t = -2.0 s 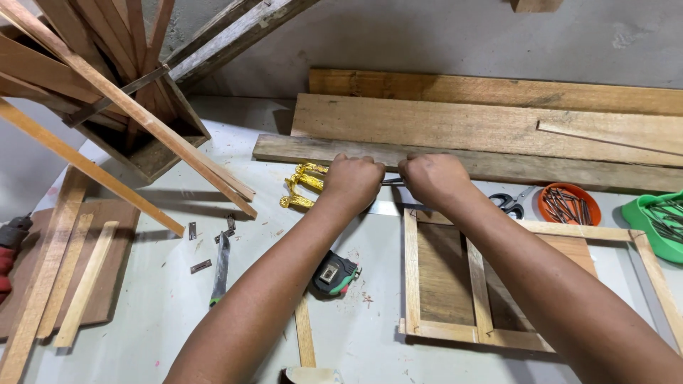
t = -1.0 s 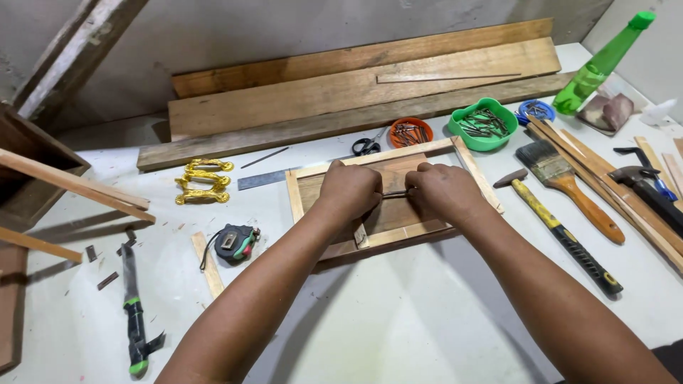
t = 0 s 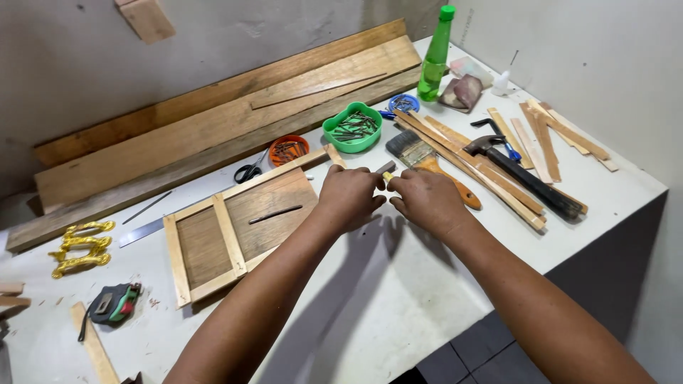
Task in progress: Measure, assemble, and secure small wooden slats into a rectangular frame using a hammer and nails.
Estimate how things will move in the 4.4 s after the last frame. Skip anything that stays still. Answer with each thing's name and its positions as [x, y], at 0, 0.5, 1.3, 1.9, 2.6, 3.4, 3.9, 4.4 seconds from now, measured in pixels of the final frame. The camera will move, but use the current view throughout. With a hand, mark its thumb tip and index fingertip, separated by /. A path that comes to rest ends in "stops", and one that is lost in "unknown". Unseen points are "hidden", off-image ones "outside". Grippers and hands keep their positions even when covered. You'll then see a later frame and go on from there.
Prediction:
thin dark metal file: [275, 214] [275, 214] hidden hidden [191, 225] hidden hidden hidden
small hammer with yellow and black handle: [390, 179] [407, 193] [312, 200] [285, 204] [233, 217] [246, 239] [255, 243] [265, 244]
left hand: [382, 202]/[379, 192] [395, 218]/[395, 196] [302, 205]/[298, 200] [275, 209]/[269, 207] [216, 212]/[219, 203] [234, 234]/[236, 228] [234, 237]/[238, 227] [238, 244]/[242, 227]
right hand: [393, 203]/[392, 190] [409, 203]/[415, 199] [318, 202]/[319, 187] [293, 205]/[293, 189] [224, 216]/[223, 196] [264, 238]/[241, 220] [274, 240]/[252, 225] [282, 244]/[260, 230]

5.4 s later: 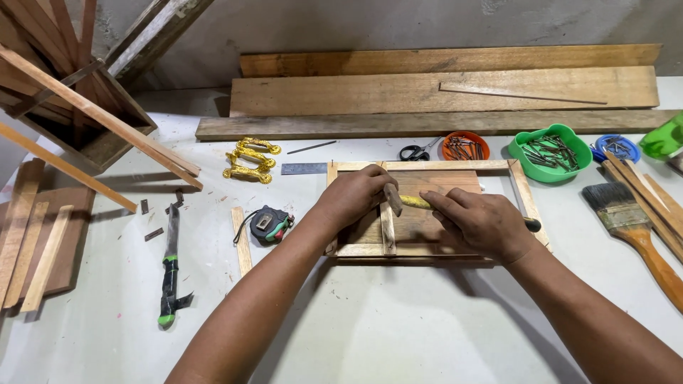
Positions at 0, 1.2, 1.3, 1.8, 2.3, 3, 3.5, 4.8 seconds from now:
small hammer with yellow and black handle: [440, 207] [453, 233] [451, 241] [449, 254] [447, 254] [422, 230] [427, 233] [402, 254]
left hand: [388, 196]/[393, 185] [383, 222]/[394, 212] [384, 228]/[394, 218] [386, 230]/[393, 217] [383, 229]/[392, 218] [345, 223]/[350, 213] [350, 229]/[354, 221] [345, 244]/[352, 221]
right hand: [439, 221]/[424, 194] [449, 242]/[440, 215] [450, 246]/[439, 221] [444, 259]/[434, 235] [440, 260]/[430, 238] [412, 233]/[413, 221] [419, 238]/[421, 224] [398, 258]/[391, 240]

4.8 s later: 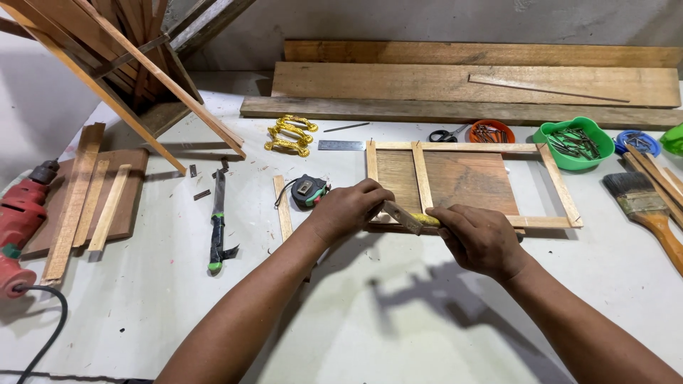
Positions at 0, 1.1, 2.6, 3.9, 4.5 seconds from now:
small hammer with yellow and black handle: [441, 223] [436, 187] [453, 196] [638, 245] [625, 241]
left hand: [383, 218]/[391, 197] [382, 188]/[381, 175] [386, 188]/[395, 177] [604, 230]/[620, 196] [588, 224]/[584, 209]
right hand: [437, 227]/[432, 210] [430, 190]/[423, 172] [442, 201]/[439, 183] [630, 237]/[641, 230] [620, 236]/[636, 232]

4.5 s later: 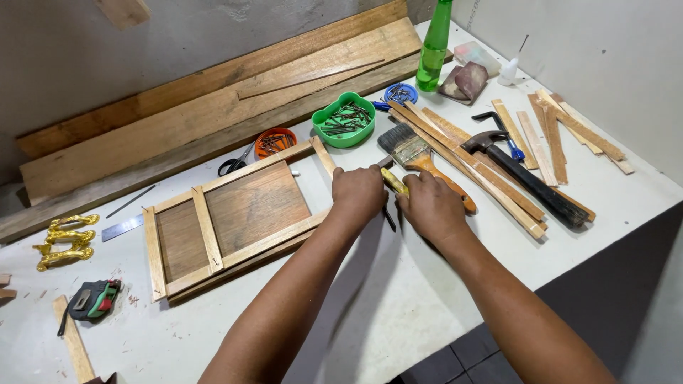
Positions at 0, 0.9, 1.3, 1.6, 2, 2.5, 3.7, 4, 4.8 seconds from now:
small hammer with yellow and black handle: [411, 195] [420, 211] stops
paintbrush with orange wooden handle: [420, 161] [413, 169] [294, 196] [203, 213] [164, 204] [140, 210] [151, 258] [175, 207] [167, 207]
left hand: [380, 194]/[374, 181] [394, 166]/[404, 151] [288, 199]/[290, 187] [204, 241]/[198, 221] [148, 263]/[123, 231] [172, 289]/[148, 254] [179, 288]/[162, 257] [167, 275]/[138, 246] [201, 285]/[191, 285]
right hand: [400, 196]/[410, 186] [417, 181]/[421, 165] [333, 195]/[322, 170] [196, 239]/[184, 212] [158, 221]/[167, 220] [145, 230]/[146, 216] [168, 262]/[160, 257] [183, 223]/[183, 212] [189, 206]/[171, 196]

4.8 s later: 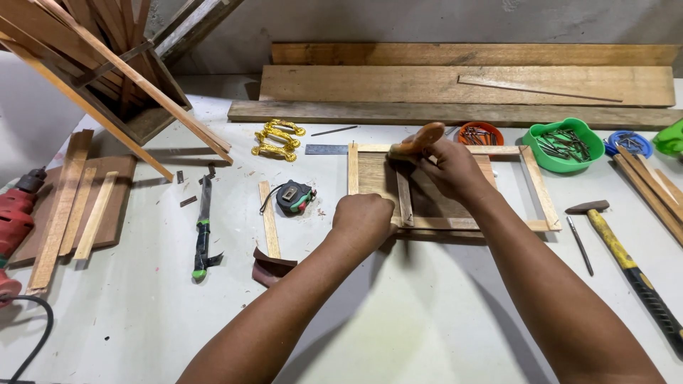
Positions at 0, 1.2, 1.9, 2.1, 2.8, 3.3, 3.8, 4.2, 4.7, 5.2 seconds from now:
paintbrush with orange wooden handle: [411, 149] [429, 172] [544, 207] [594, 224] [672, 234] [660, 227] [677, 242] stops
left hand: [389, 229]/[378, 224] [379, 220]/[382, 219] [533, 231]/[526, 204] [581, 245]/[569, 221] [652, 258]/[644, 238] [640, 247]/[641, 228] [523, 229]/[525, 205] [436, 227]/[432, 217] [425, 231]/[419, 189] [411, 231]/[398, 195]
right hand: [417, 156]/[408, 141] [429, 187]/[422, 175] [546, 211]/[536, 190] [598, 230]/[600, 199] [648, 243]/[665, 216] [647, 236]/[659, 212] [539, 221]/[541, 197] [458, 222]/[456, 212] [445, 227]/[443, 216] [442, 226]/[443, 216]

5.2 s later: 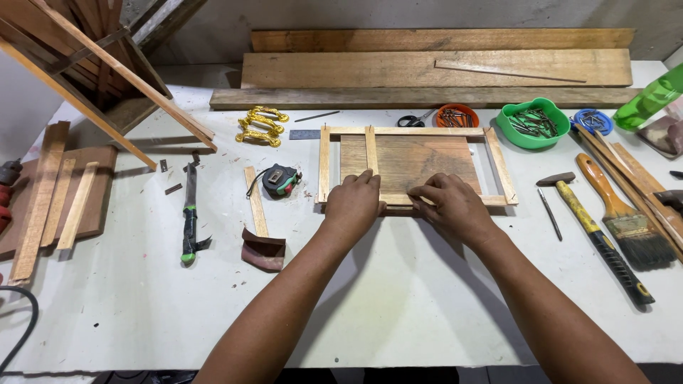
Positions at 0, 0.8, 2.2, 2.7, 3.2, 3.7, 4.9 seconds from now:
left hand: [385, 210]/[372, 177] [481, 209]/[482, 194] [482, 210]/[482, 198] [455, 207]/[444, 181] [366, 206]/[360, 189] [366, 208]/[358, 190] [281, 187]/[280, 167]
right hand: [413, 204]/[414, 194] [484, 174]/[491, 154] [490, 170]/[497, 150] [455, 173]/[461, 149] [399, 202]/[396, 190] [398, 207]/[396, 193] [294, 187]/[296, 171]

